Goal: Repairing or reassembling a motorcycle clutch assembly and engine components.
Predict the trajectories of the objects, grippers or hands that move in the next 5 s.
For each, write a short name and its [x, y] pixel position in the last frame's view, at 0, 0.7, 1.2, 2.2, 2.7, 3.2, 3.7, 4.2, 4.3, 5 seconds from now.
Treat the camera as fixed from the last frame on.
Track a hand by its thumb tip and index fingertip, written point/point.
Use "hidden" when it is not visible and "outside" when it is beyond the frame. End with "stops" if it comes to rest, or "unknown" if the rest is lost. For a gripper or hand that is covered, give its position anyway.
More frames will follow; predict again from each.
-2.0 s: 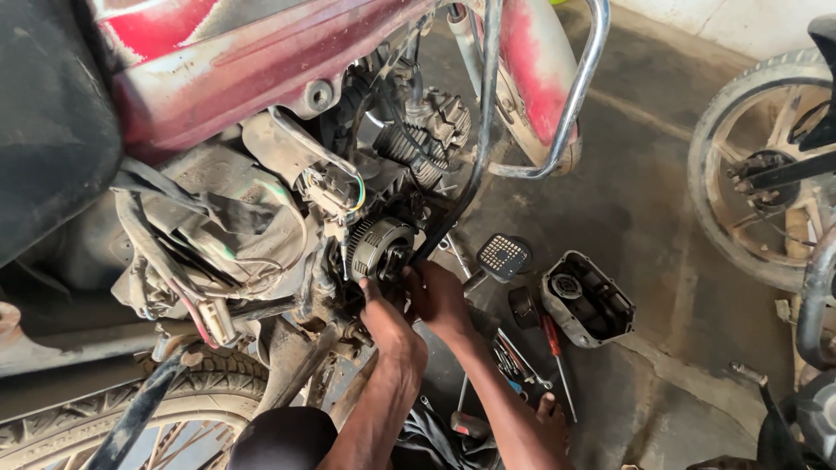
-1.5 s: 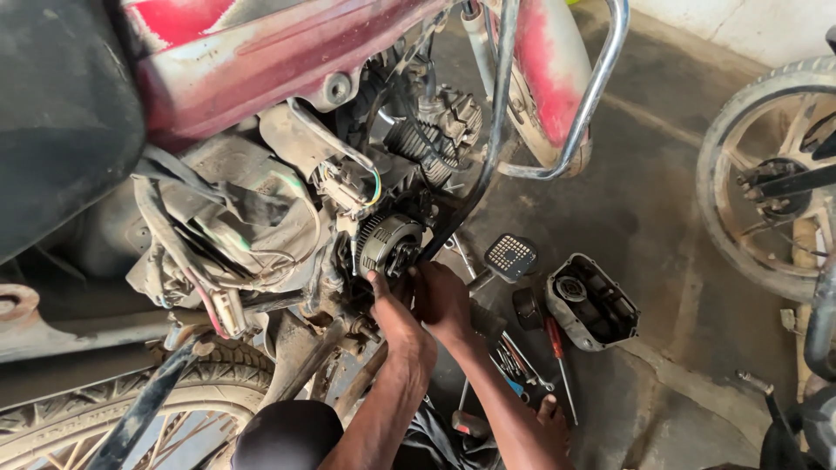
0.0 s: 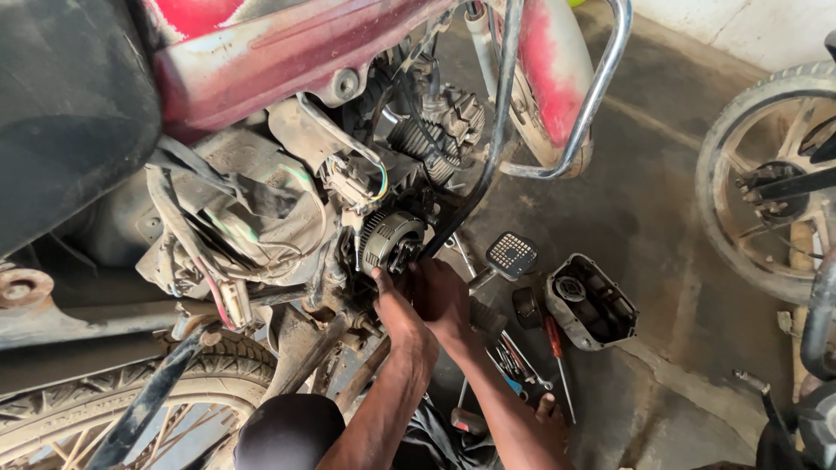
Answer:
left hand: [373, 271]/[408, 267] [370, 272]/[403, 266] [371, 271]/[406, 264] [397, 272]/[404, 273] [410, 265]/[412, 275] [393, 285]/[387, 292] [393, 270]/[395, 263] [382, 280]/[394, 253] [386, 271]/[395, 255] [388, 272]/[406, 256]
right hand: [414, 267]/[420, 272] [411, 268]/[418, 270] [411, 266]/[417, 277] [412, 273]/[421, 269] [414, 282]/[419, 270] [417, 294]/[421, 261] [418, 294]/[417, 264] [412, 275]/[414, 262] [412, 277]/[416, 262] [425, 255]/[434, 240]

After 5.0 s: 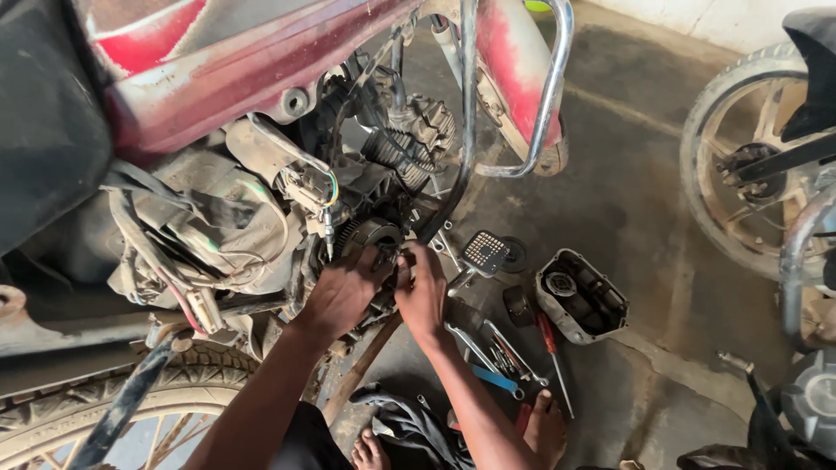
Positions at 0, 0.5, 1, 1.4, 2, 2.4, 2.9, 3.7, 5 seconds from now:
left hand: [371, 276]/[388, 260] [367, 293]/[385, 266] [364, 285]/[378, 264] [363, 290]/[381, 263] [366, 282]/[375, 263] stops
right hand: [404, 258]/[411, 244] [404, 251]/[407, 258] [399, 257]/[402, 258] [402, 271]/[407, 251] [397, 258]/[404, 260] [402, 269]/[401, 254] stops

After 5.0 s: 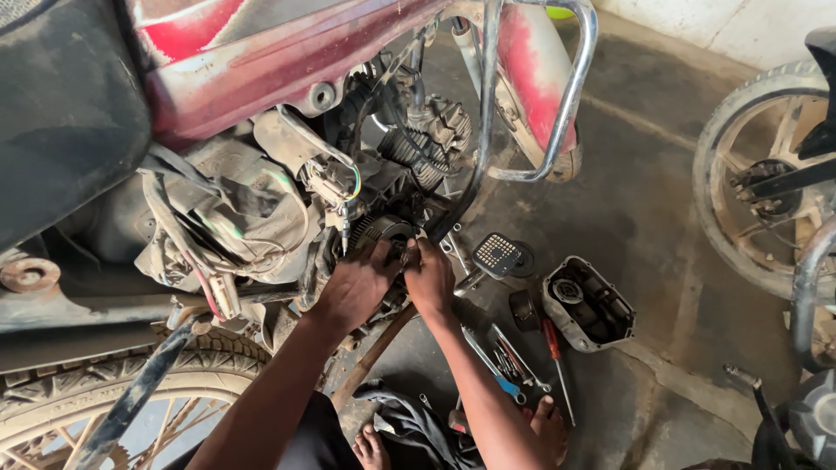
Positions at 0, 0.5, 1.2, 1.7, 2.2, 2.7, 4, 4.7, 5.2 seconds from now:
left hand: [383, 273]/[405, 248] [380, 280]/[395, 251] [376, 288]/[382, 249] [371, 295]/[385, 264] [375, 297]/[386, 243] [382, 288]/[382, 244] [376, 291]/[377, 238] [375, 297]/[376, 240] [380, 287]/[384, 249]
right hand: [412, 244]/[414, 249] [408, 259]/[409, 242] [407, 257]/[403, 247] [411, 257]/[416, 243] [408, 251]/[415, 255] [404, 252]/[411, 259] [403, 249]/[405, 253] [400, 258]/[407, 251] [403, 260]/[408, 249]

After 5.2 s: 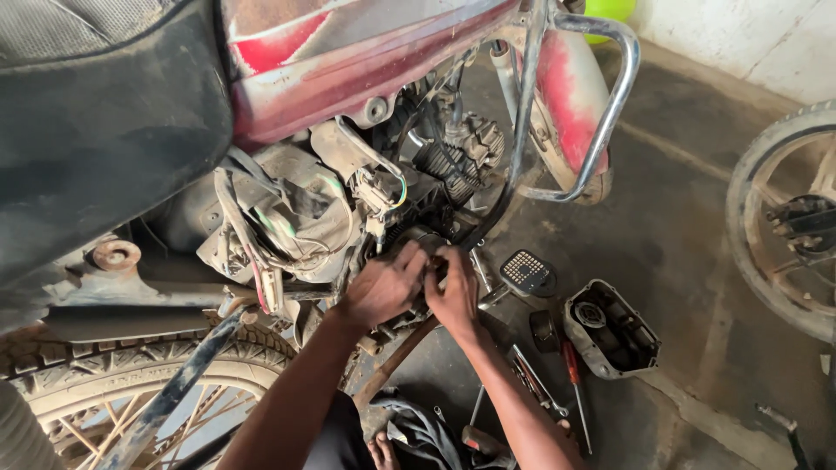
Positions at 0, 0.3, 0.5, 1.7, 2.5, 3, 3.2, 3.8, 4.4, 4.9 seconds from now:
left hand: [410, 289]/[417, 253] [414, 290]/[430, 249] [420, 283]/[428, 245] [419, 266]/[434, 243] [415, 264]/[430, 238] [419, 262]/[431, 231] [415, 263]/[430, 232] stops
right hand: [433, 264]/[439, 254] [434, 265]/[432, 255] [437, 282]/[441, 264] [429, 289]/[431, 269] [426, 293]/[430, 268] [425, 286]/[430, 268] [428, 292]/[428, 270] [424, 276]/[430, 271] [428, 284]/[433, 265] [428, 282]/[434, 266]

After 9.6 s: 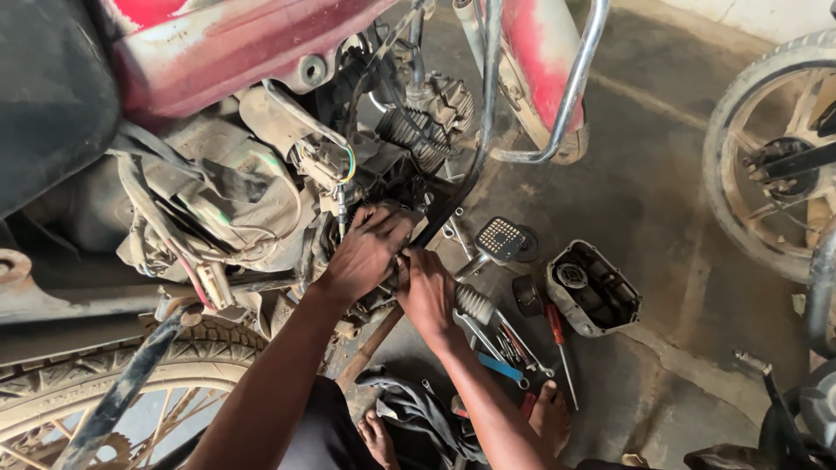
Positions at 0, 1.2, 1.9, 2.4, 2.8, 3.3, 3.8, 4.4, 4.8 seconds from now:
left hand: [397, 249]/[410, 222] [395, 254]/[410, 221] [397, 249]/[411, 222] [396, 248]/[413, 223] [398, 249]/[413, 222] [432, 295]/[427, 261] [423, 283]/[410, 262] [434, 270]/[399, 258] [430, 266]/[400, 257]
right hand: [405, 278]/[407, 253] [408, 284]/[408, 249] [410, 288]/[410, 248] [407, 277]/[409, 251] [406, 270]/[409, 250] [401, 263]/[410, 250] [422, 256]/[423, 241] [424, 248]/[427, 221] [424, 246]/[432, 215]

